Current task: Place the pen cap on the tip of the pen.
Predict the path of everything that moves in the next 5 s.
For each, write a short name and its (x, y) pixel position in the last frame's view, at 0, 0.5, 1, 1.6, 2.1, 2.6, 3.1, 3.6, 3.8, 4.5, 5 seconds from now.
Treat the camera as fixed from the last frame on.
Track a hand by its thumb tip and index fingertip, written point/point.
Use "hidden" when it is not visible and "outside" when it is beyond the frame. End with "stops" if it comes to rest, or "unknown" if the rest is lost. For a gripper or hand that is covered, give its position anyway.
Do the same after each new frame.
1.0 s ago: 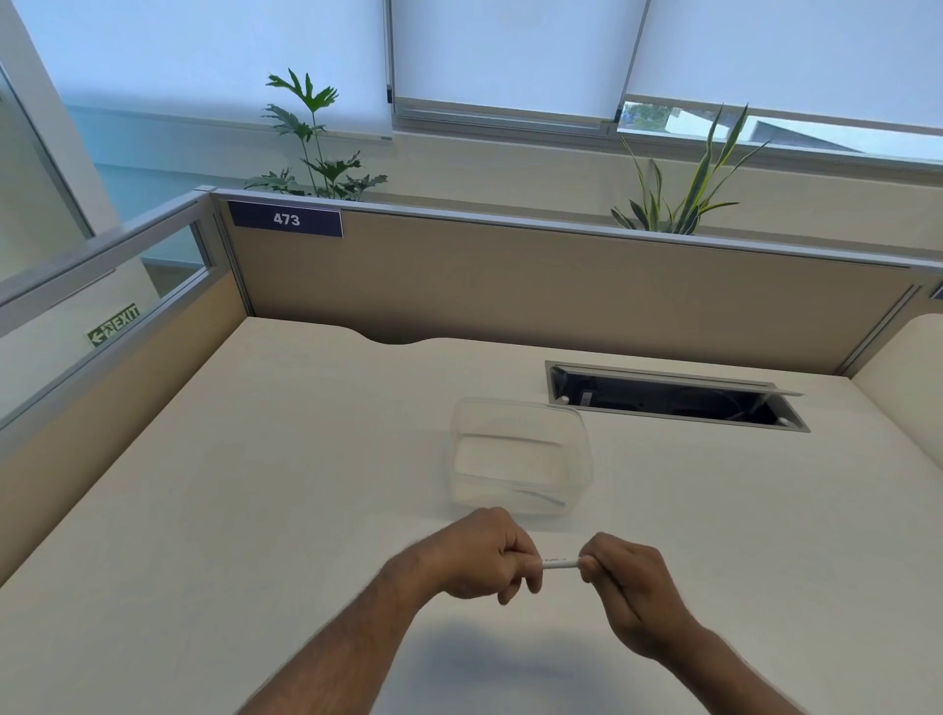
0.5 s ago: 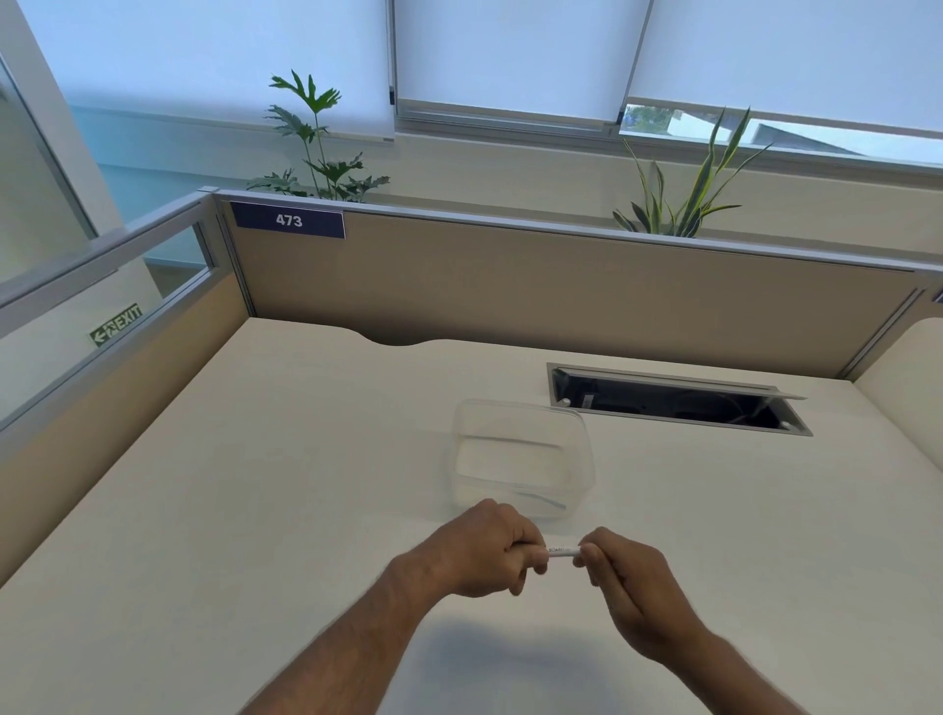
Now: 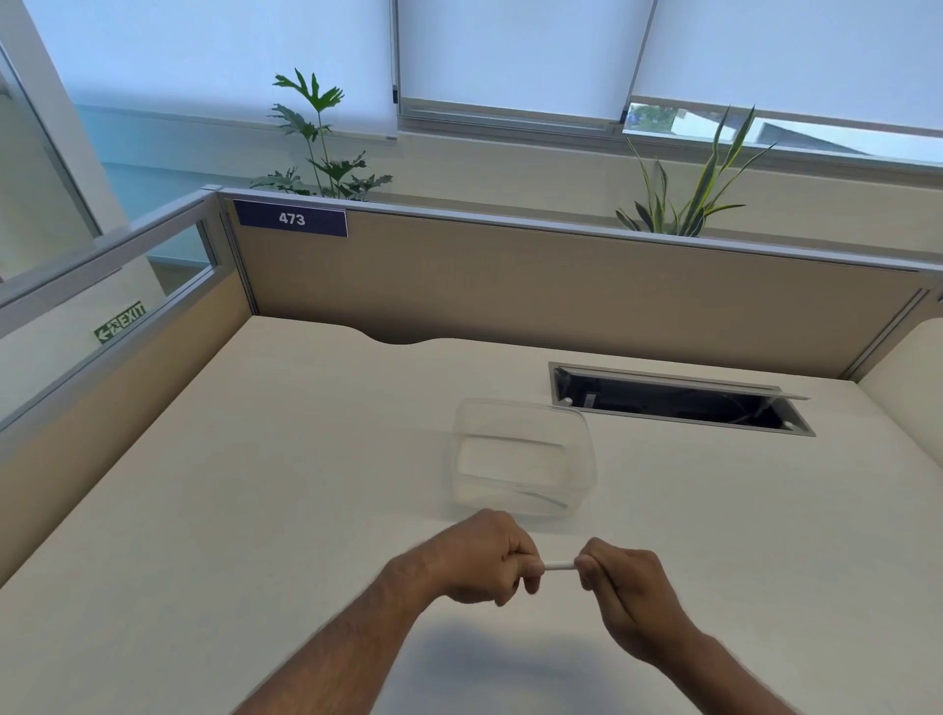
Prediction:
white pen with blue cap: (548, 566) (541, 542) (550, 563) (541, 540) (554, 555) (547, 550) (555, 542) (543, 553) (544, 553) (548, 536) (564, 547)
left hand: (536, 561)/(530, 589) (536, 545)/(530, 563) (541, 556)/(532, 589) (540, 539)/(527, 545) (544, 547)/(537, 580) (546, 548)/(544, 552) (546, 538)/(544, 565) (533, 546)/(537, 566) (530, 551)/(538, 558) (519, 522)/(533, 533) (550, 540)/(546, 553)
right hand: (581, 547)/(592, 582) (574, 528)/(577, 569) (584, 545)/(594, 578) (574, 527)/(594, 581) (587, 539)/(587, 559) (577, 537)/(597, 590) (581, 527)/(599, 571) (581, 538)/(595, 584) (581, 541)/(598, 594) (575, 539)/(598, 575) (604, 533)/(612, 578)

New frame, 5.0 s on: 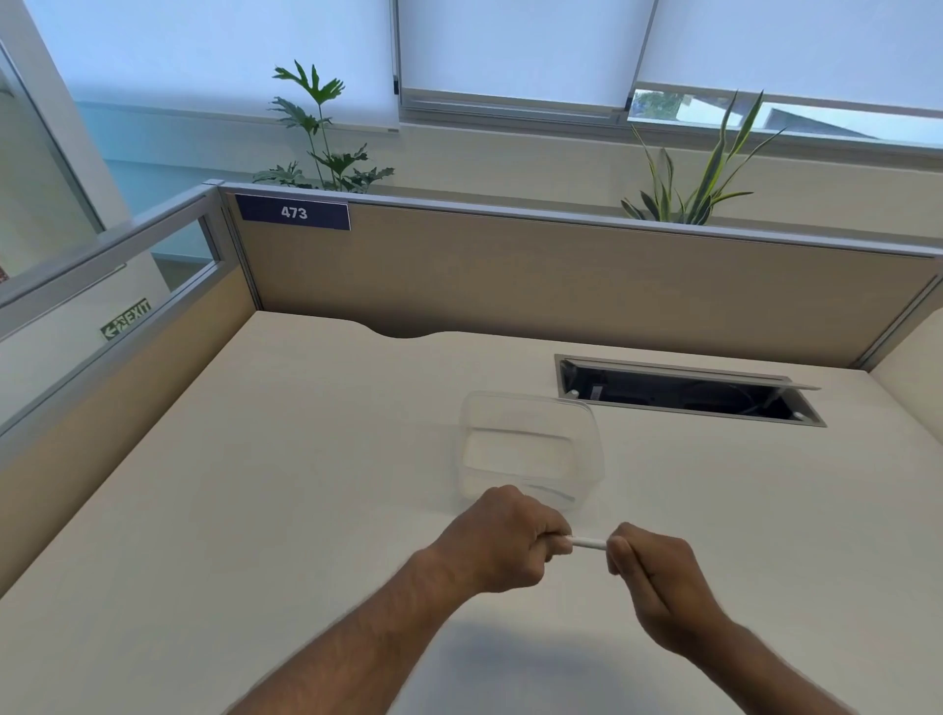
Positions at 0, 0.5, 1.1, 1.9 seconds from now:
white pen with blue cap: (573, 541) (563, 535) (555, 550) (573, 560)
left hand: (559, 533)/(555, 547) (552, 527)/(545, 540) (536, 538)/(546, 545) (504, 566)/(466, 520)
right hand: (614, 527)/(622, 571) (598, 519)/(617, 585) (572, 556)/(571, 565) (570, 610)/(589, 638)

